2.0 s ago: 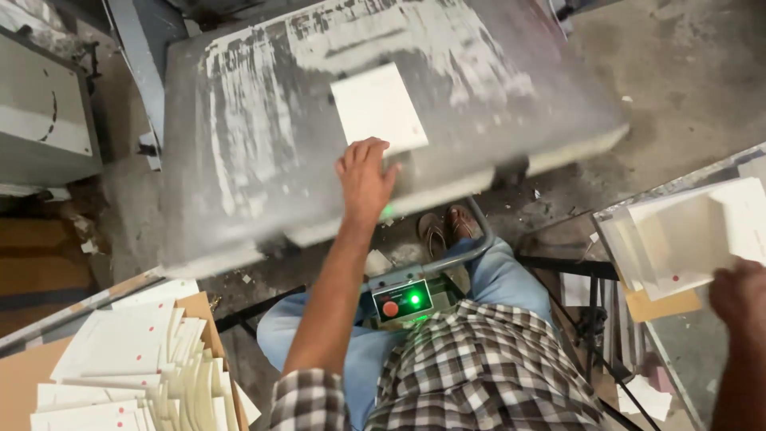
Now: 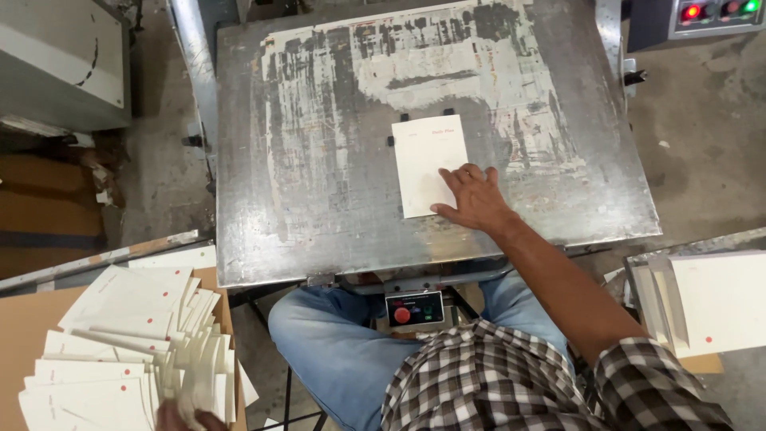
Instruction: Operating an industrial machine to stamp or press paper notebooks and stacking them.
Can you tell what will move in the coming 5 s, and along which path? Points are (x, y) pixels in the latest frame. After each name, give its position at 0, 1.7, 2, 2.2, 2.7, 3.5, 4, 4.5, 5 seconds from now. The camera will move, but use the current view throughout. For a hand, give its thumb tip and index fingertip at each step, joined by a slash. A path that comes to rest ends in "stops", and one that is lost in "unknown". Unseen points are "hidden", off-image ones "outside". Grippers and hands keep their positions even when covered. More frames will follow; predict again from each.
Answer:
white printed paper sheet: (431, 165) hidden hidden hidden (444, 150) (174, 240) (94, 414) stops
white printed paper sheet: (723, 302) (734, 290) (731, 296) (737, 297) (726, 300) (474, 185) (442, 164) (442, 170) (440, 164)
right hand: (436, 211)/(446, 172) (677, 328)/(694, 307) (678, 337)/(696, 313) (685, 336)/(695, 318) (743, 318)/(742, 309) (500, 232)/(485, 206) (475, 207)/(460, 185) (457, 220)/(458, 186) (437, 178)/(449, 153)

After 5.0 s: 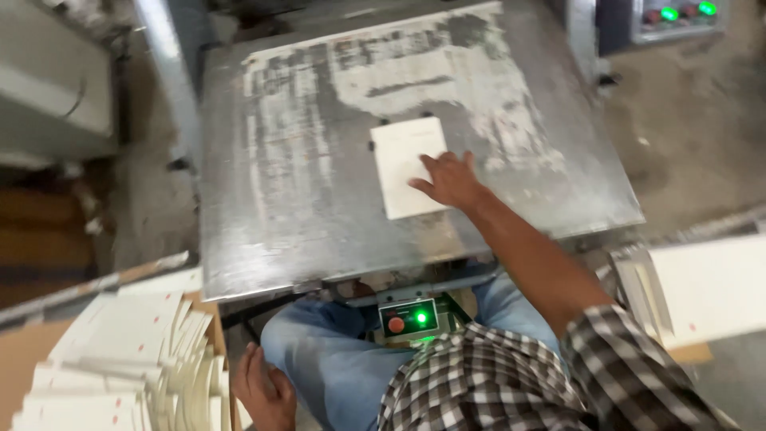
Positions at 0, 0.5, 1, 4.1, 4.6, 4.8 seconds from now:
white printed paper sheet: (412, 166) hidden hidden outside hidden hidden
white printed paper sheet: (712, 289) (712, 289) (698, 279) (410, 171) (406, 148) hidden
left hand: (269, 367)/(257, 349) (307, 329)/(305, 313) (327, 331)/(331, 315) outside/(174, 429) (360, 314)/(353, 289) (398, 300)/(395, 276)
right hand: (412, 181)/(424, 156) (557, 220)/(556, 214) (642, 313)/(677, 296) (427, 221)/(430, 185) (422, 170)/(436, 146) unknown

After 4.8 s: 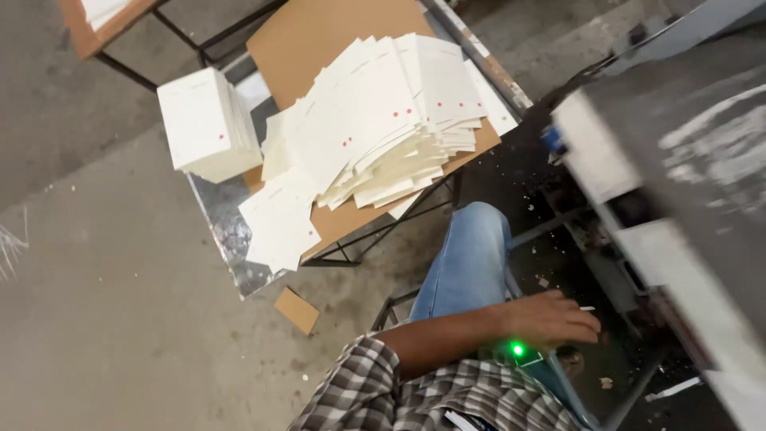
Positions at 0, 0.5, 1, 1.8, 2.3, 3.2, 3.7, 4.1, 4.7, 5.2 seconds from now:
white printed paper sheet: hidden hidden hidden outside (723, 309) (380, 45) (366, 99) (366, 99) hidden hidden
left hand: (560, 345)/(593, 338) (527, 329)/(558, 325) (532, 302)/(549, 304) (652, 350)/(680, 360) (648, 332)/(678, 322) (380, 71)/(407, 53) unknown

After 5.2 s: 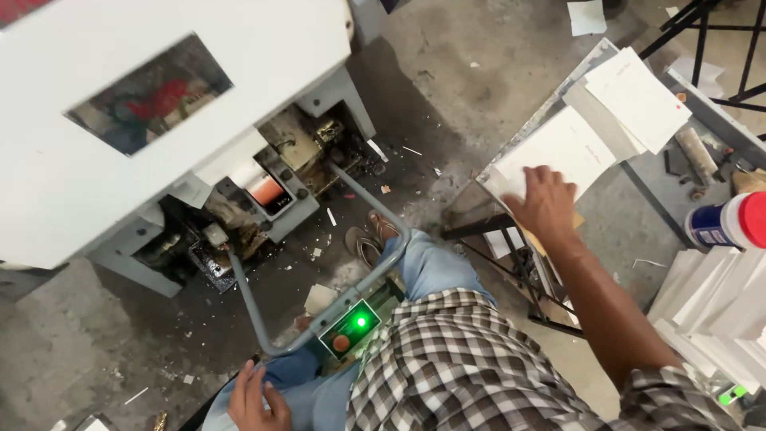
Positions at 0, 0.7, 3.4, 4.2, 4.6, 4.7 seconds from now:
white printed paper sheet: (555, 159) (553, 165) (269, 201) (176, 110) stops
left hand: (266, 384)/(260, 369) (264, 382)/(259, 366) outside (312, 370)/(308, 349) stops
right hand: (505, 198)/(527, 169) (536, 206)/(542, 179) (311, 234)/(299, 199) (272, 170)/(266, 146) (496, 196)/(511, 174) (516, 207)/(538, 177)

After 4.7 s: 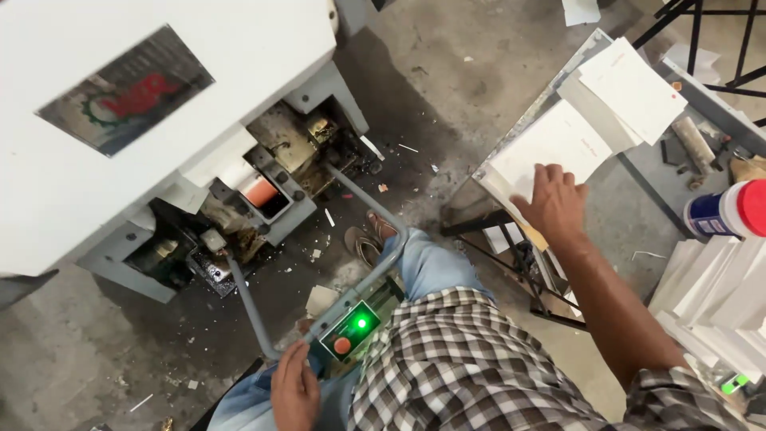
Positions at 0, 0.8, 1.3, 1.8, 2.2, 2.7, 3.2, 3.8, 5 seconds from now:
white printed paper sheet: (162, 102) (162, 102) (162, 102) (250, 194) outside outside outside hidden hidden
white printed paper sheet: (551, 156) (550, 157) (553, 156) (435, 174) (309, 193) (271, 188) (267, 191) (249, 188) hidden
left hand: (305, 364)/(305, 346) (293, 361)/(293, 342) (289, 221)/(279, 208) (285, 222)/(282, 206) outside unknown
right hand: (512, 200)/(536, 169) (534, 200)/(541, 172) (571, 181)/(568, 169) unknown

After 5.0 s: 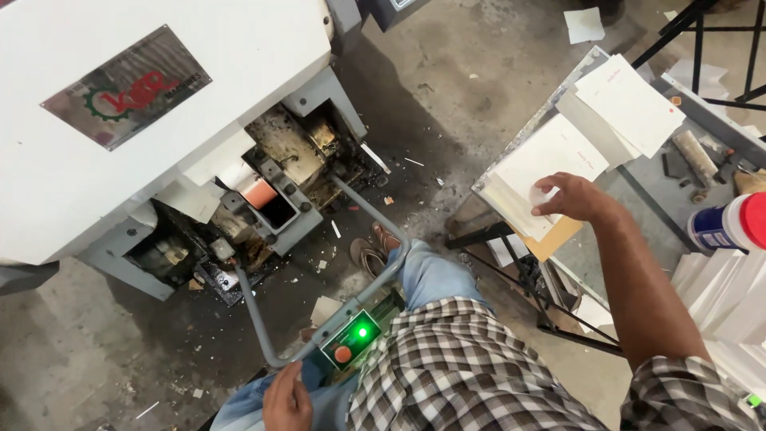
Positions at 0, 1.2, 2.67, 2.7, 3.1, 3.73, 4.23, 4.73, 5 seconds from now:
white printed paper sheet: (548, 170) (551, 111) (274, 206) (272, 206) (268, 206) (163, 92) hidden hidden hidden
left hand: (296, 379)/(297, 364) (298, 234)/(294, 217) outside outside (262, 385)/(249, 368) (306, 367)/(307, 348) (307, 366)/(308, 348) (305, 366)/(305, 351) (308, 344)/(310, 328)
right hand: (535, 213)/(538, 186) (562, 136)/(569, 122) (333, 226)/(307, 210) (329, 229)/(306, 210) (294, 226)/(288, 192) (290, 168)/(283, 145) (517, 218)/(544, 187) (539, 214)/(548, 189) (542, 205)/(551, 182)

